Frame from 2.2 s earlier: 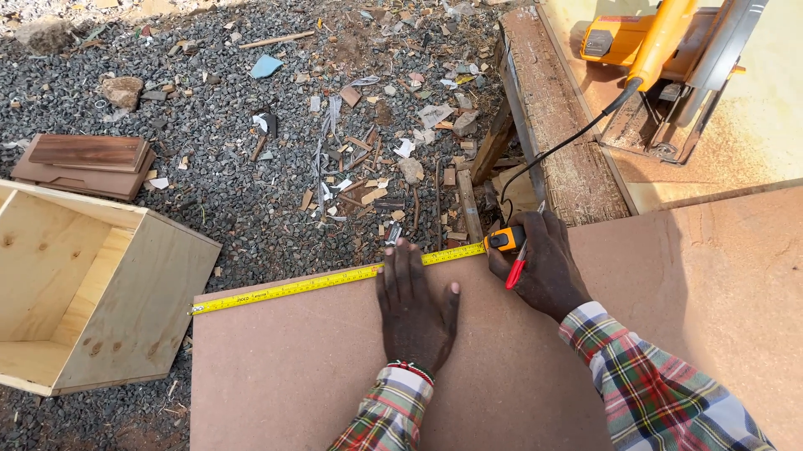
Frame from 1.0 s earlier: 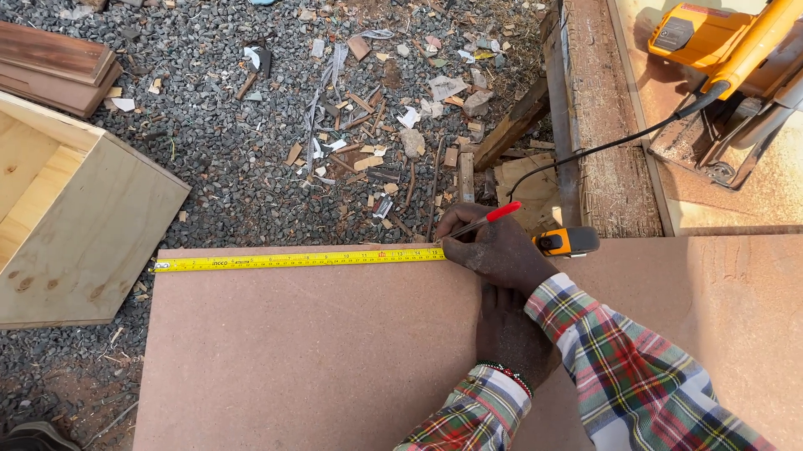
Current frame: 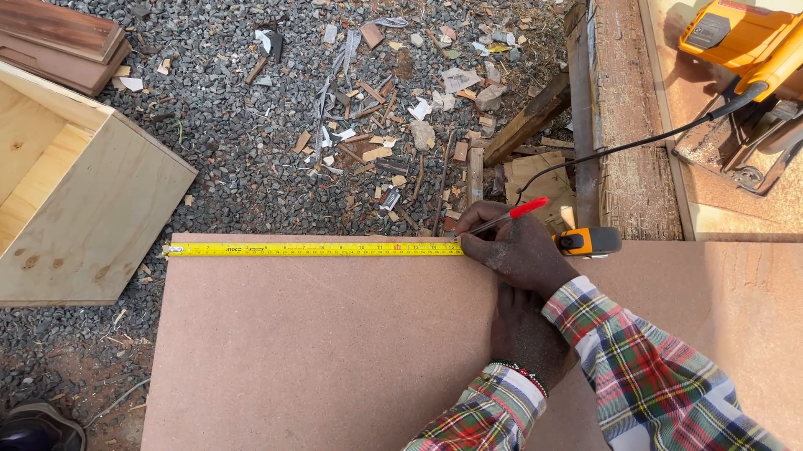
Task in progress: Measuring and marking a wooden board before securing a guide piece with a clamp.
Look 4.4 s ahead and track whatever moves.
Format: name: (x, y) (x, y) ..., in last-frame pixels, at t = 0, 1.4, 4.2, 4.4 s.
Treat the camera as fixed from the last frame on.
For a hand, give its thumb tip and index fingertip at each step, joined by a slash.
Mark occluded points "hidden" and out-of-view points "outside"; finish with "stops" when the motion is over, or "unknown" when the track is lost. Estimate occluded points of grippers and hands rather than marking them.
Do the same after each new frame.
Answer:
orange and black tape measure: (588, 242) (583, 244) outside outside
pen with red cap: (507, 217) (614, 265) hidden outside
left hand: (586, 320)/(559, 259) (588, 308)/(548, 247) outside outside
right hand: (463, 235)/(458, 232) (568, 243)/(577, 235) unknown

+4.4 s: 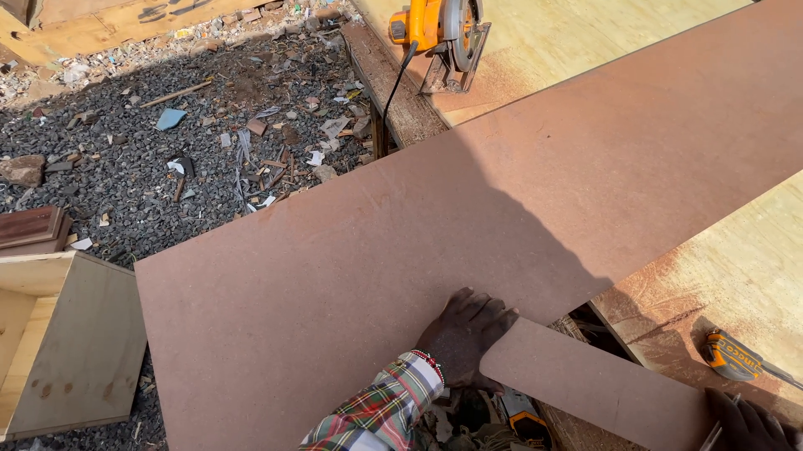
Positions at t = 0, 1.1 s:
pen with red cap: (711, 437) outside
long narrow MDF guide strip: (615, 395) (488, 303)
left hand: (504, 400)/(515, 313) (425, 310)/(404, 265)
right hand: (654, 450)/(690, 382) outside/(779, 396)

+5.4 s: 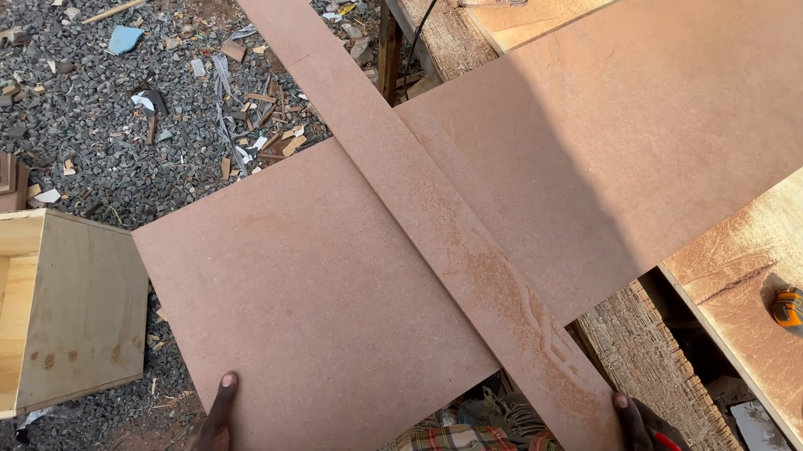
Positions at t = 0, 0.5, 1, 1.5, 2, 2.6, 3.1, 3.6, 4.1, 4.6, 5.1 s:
pen with red cap: hidden hidden (638, 414) (577, 382) outside (629, 449) (793, 384) (797, 439) outside outside outside
long narrow MDF guide strip: hidden hidden (415, 195) (441, 208) (434, 228) (487, 305) (475, 286) (475, 289) (449, 263) (442, 253) (442, 249)
yellow C-clamp: hidden hidden outside outside outside outside outside (781, 397) (713, 445) (626, 429) (604, 417)
left hand: (226, 354)/(241, 373) (240, 383)/(258, 393) (337, 345)/(289, 324) (468, 229)/(425, 191) (438, 201)/(400, 170) (514, 287)/(485, 243) (485, 284)/(471, 257) (539, 400)/(500, 398) (522, 386)/(512, 360) (522, 397)/(521, 374) (518, 397)/(510, 365)

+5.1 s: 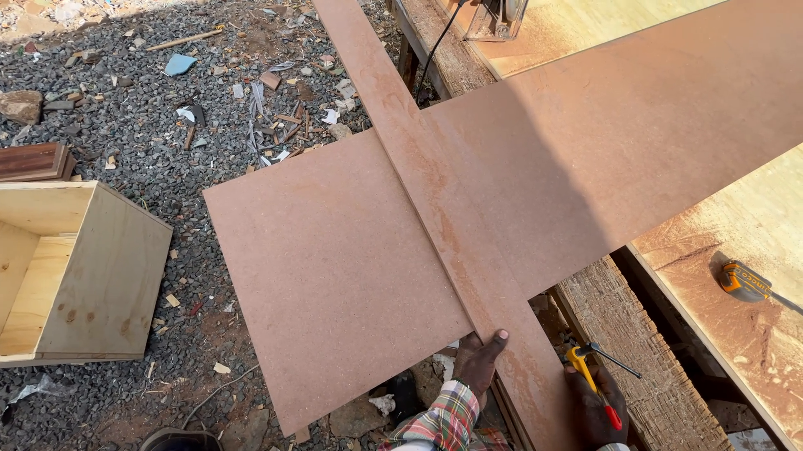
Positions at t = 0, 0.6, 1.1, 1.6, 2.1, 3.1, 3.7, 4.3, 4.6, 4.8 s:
pen with red cap: (607, 408) (619, 398) (621, 393) (627, 391) (626, 394) (624, 395) (621, 394) (620, 394) (644, 359) (637, 343)
long narrow MDF guide strip: (445, 213) (451, 221) (456, 225) (462, 227) (463, 230) (462, 228) stops
yellow C-clamp: (581, 361) (580, 357) (582, 352) (585, 350) (585, 352) (583, 352) (583, 352) (587, 349) (582, 316) (571, 309)
right hand: (570, 368)/(571, 377) (572, 365)/(580, 380) (573, 360)/(579, 372) (576, 359)/(581, 371) (576, 359)/(582, 373) (575, 359)/(583, 373) (575, 359)/(582, 374) (577, 354)/(577, 362) (585, 324)/(577, 313) (576, 318)/(565, 309)

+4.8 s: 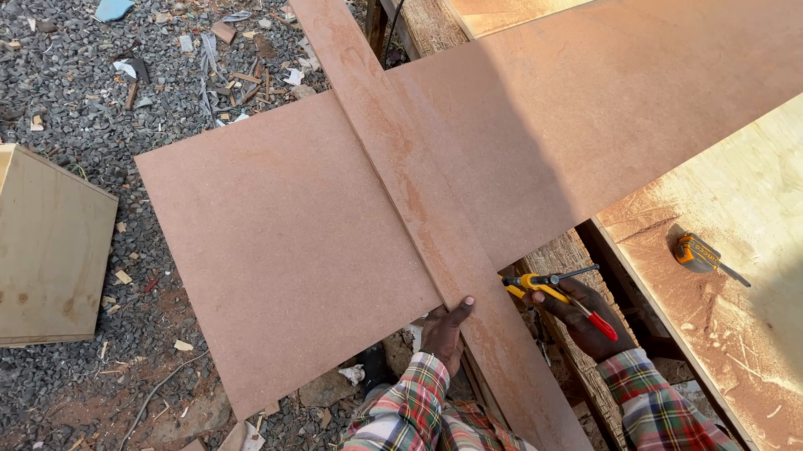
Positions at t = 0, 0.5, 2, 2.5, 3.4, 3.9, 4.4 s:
pen with red cap: (593, 318) (601, 304) (587, 283) (596, 288) (586, 279) (565, 274) (568, 274)
long narrow MDF guide strip: (420, 200) (419, 197) (388, 153) stops
yellow C-clamp: (532, 286) (531, 281) (548, 271) (548, 266) (532, 266) stops
left hand: (471, 301)/(462, 288) (470, 300)/(468, 287) (583, 279)/(562, 268) (581, 260)/(526, 261) (555, 228)/(503, 224) (598, 258)/(555, 202) (595, 253)/(550, 208)
right hand: (537, 295)/(526, 285) (541, 286)/(528, 273) (535, 273)/(529, 258) (543, 275)/(549, 259) (534, 278)/(536, 255) (520, 263)/(516, 245) (517, 267)/(519, 252)

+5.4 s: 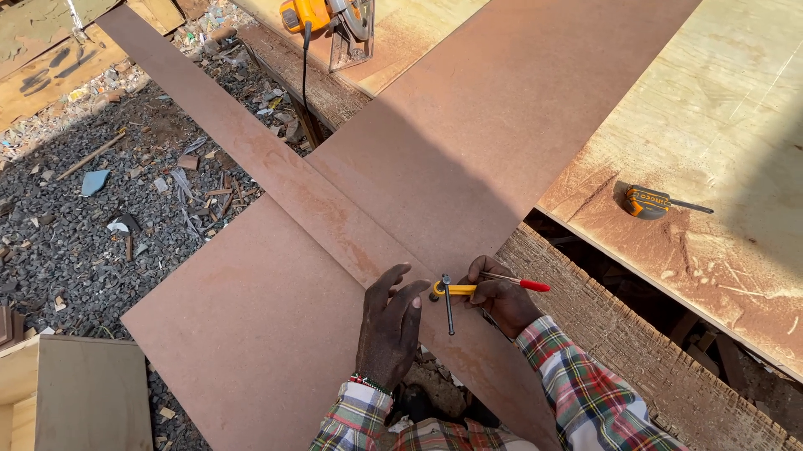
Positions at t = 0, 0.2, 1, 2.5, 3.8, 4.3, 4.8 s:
pen with red cap: (519, 282) (519, 283) (514, 284) hidden (455, 174) (403, 135) (391, 140)
long narrow MDF guide strip: (331, 220) (331, 220) (331, 220) (331, 220) (331, 220) (316, 194) (329, 202)
yellow C-clamp: (454, 292) (456, 295) (454, 290) (456, 296) (485, 284) (485, 284) hidden
yellow C-clamp: hidden hidden outside outside (195, 183) (232, 116) (233, 102)
left hand: (424, 306)/(436, 285) (461, 321)/(434, 274) (453, 230)/(463, 262) (465, 246)/(449, 249) (246, 316)/(236, 286) (249, 174)/(257, 196) (267, 167)/(275, 180)
right hand: (475, 301)/(473, 282) (476, 301)/(474, 282) (473, 304)/(469, 280) outside (386, 179)/(385, 188) (367, 142)/(358, 161) (357, 133)/(348, 144)

